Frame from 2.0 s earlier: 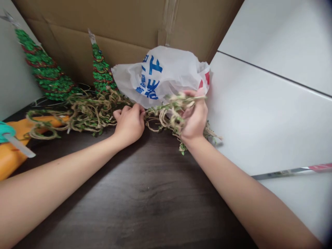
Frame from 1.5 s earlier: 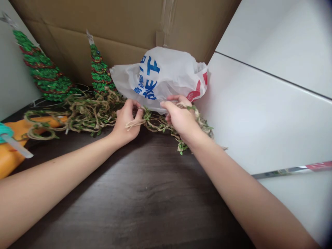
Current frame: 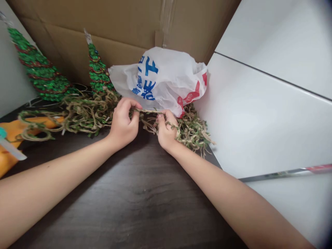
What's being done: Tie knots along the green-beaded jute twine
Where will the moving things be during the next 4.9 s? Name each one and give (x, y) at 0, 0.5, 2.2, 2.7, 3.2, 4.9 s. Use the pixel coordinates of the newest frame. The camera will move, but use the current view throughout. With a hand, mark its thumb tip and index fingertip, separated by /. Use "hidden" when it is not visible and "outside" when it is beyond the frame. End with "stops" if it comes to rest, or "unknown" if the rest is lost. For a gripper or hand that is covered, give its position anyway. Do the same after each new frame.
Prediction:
green-beaded jute twine: (149, 115) (150, 113) (145, 123) (146, 123) hidden (156, 117)
left hand: (138, 110)/(139, 110) (134, 105)/(131, 104) (130, 104)/(131, 108) (129, 104)/(132, 107) unknown
right hand: (159, 113)/(156, 118) (164, 112)/(159, 115) (143, 119)/(159, 114) (150, 111)/(162, 132) (159, 99)/(159, 94) (167, 105)/(158, 113)

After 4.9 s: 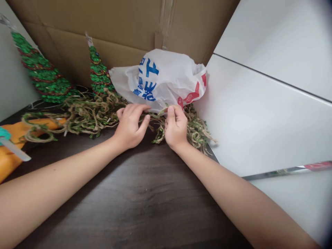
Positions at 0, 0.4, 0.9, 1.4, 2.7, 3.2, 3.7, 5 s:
left hand: (148, 116)/(151, 111) (150, 117)/(151, 118) (150, 116)/(152, 118) (150, 116)/(151, 121) (149, 116)/(154, 112) (150, 119)/(156, 118) (150, 118)/(152, 112) (153, 119)/(154, 116)
right hand: (167, 105)/(159, 114) (159, 113)/(153, 119) (154, 117)/(151, 117) (157, 115)/(156, 118) (153, 118)/(150, 113) (151, 117)/(153, 111) (156, 114)/(156, 113) (153, 119)/(155, 117)

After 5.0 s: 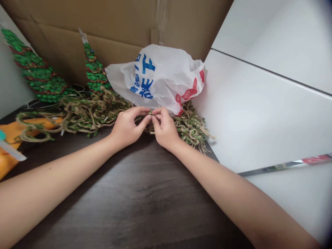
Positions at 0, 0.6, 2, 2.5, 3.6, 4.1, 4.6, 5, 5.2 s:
left hand: (150, 117)/(151, 113) (148, 116)/(151, 114) (148, 116)/(148, 117) (148, 117)/(149, 109) (147, 118)/(148, 119) (150, 120)/(150, 121) (151, 120)/(148, 121) (142, 115)/(146, 112) (145, 116)/(148, 115)
right hand: (151, 117)/(153, 115) (152, 116)/(150, 114) (151, 116)/(149, 115) (152, 116)/(150, 113) (153, 115)/(151, 114) (154, 115)/(153, 109) (155, 115)/(155, 107) (154, 114)/(156, 107) (150, 119)/(152, 107)

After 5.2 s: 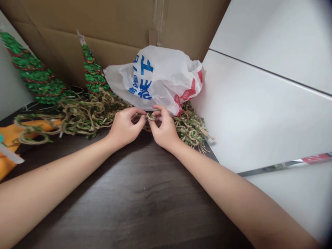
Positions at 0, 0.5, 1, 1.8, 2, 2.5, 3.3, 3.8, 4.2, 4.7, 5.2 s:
left hand: (144, 116)/(147, 116) (140, 113)/(141, 115) (131, 108)/(131, 111) (145, 115)/(148, 115) (136, 110)/(141, 112) (144, 113)/(147, 114) (148, 116)/(152, 117) (149, 121)/(154, 107) (148, 118)/(145, 115) (147, 116)/(146, 110) (151, 119)/(147, 113)
right hand: (149, 120)/(151, 107) (148, 116)/(145, 117) (155, 110)/(153, 115) (149, 115)/(144, 117) (151, 116)/(147, 115) (149, 117)/(145, 115) (153, 114)/(147, 115) (153, 119)/(149, 106) (150, 117)/(147, 116) (153, 117)/(145, 117) (153, 115)/(147, 117)

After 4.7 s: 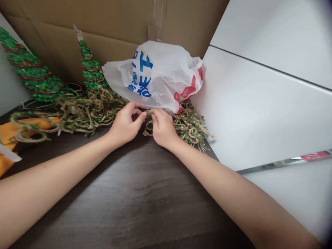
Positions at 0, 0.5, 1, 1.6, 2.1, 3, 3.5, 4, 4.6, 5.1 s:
left hand: (147, 114)/(146, 108) (151, 118)/(147, 111) (149, 119)/(149, 115) (149, 116)/(152, 115) (148, 117)/(151, 117) (151, 119)/(149, 105) (146, 113)/(146, 106) (147, 113)/(149, 113) (151, 118)/(150, 108) (146, 113)/(150, 112)
right hand: (152, 115)/(144, 116) (153, 113)/(147, 115) (148, 113)/(145, 118) (149, 116)/(147, 117) (153, 115)/(151, 114) (153, 114)/(146, 112) (153, 114)/(148, 112) (147, 117)/(143, 117) (150, 116)/(149, 105) (156, 114)/(152, 100)

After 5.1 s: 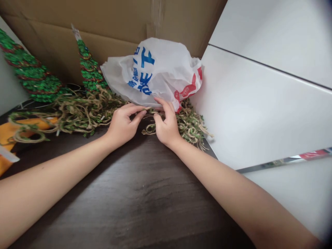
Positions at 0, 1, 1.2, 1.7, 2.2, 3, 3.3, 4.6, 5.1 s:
left hand: (145, 112)/(149, 112) (145, 114)/(148, 116) (147, 116)/(150, 118) (143, 110)/(145, 112) (144, 111)/(145, 115) (147, 116)/(152, 108) (147, 116)/(150, 104) (149, 117)/(148, 116) (148, 116)/(147, 113)
right hand: (156, 114)/(152, 99) (154, 116)/(153, 103) (153, 117)/(151, 99) (154, 118)/(144, 113) (149, 111)/(150, 118) (152, 114)/(147, 112) (151, 115)/(149, 105) (149, 115)/(148, 115) (149, 112)/(149, 115)

